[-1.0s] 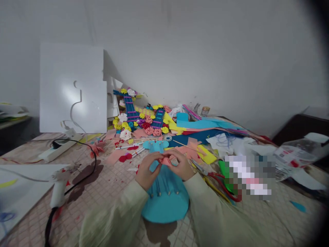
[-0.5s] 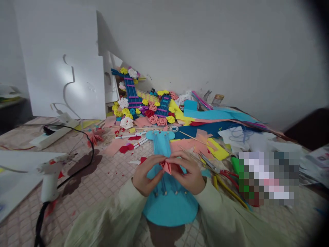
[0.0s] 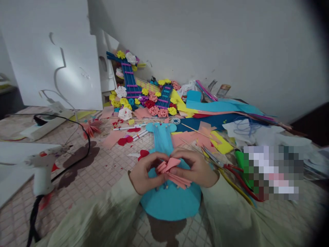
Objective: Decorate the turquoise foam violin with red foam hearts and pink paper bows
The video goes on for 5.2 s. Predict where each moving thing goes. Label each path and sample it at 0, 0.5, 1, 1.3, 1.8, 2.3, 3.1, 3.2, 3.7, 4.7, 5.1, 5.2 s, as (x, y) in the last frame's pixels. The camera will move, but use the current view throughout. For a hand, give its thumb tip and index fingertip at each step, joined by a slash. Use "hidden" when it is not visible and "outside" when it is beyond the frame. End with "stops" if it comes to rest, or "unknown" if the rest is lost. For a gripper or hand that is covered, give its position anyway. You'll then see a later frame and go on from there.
folded pink paper bow: (172, 172) (169, 176) (169, 175) (169, 169) (166, 166) (166, 161) (167, 164) (167, 163) (166, 162) stops
wooden stick: hidden hidden hidden hidden hidden hidden hidden (199, 148) (196, 139) (216, 144) (217, 126) (205, 127)
left hand: (170, 177)/(171, 162) (169, 185)/(165, 169) (171, 178)/(164, 172) (169, 174)/(163, 169) (165, 169)/(163, 166) (162, 161)/(161, 159) (162, 160)/(160, 163) (161, 160)/(159, 163) (160, 158)/(158, 161) stops
right hand: (170, 172)/(170, 166) (171, 173)/(170, 170) (167, 173)/(168, 172) (167, 167)/(164, 165) (165, 167)/(165, 164) (166, 162)/(166, 154) (177, 151)/(176, 150) (188, 146)/(187, 144) (196, 138)/(194, 136) (205, 144)/(207, 136) (204, 139)/(209, 138) (197, 142)/(202, 142)

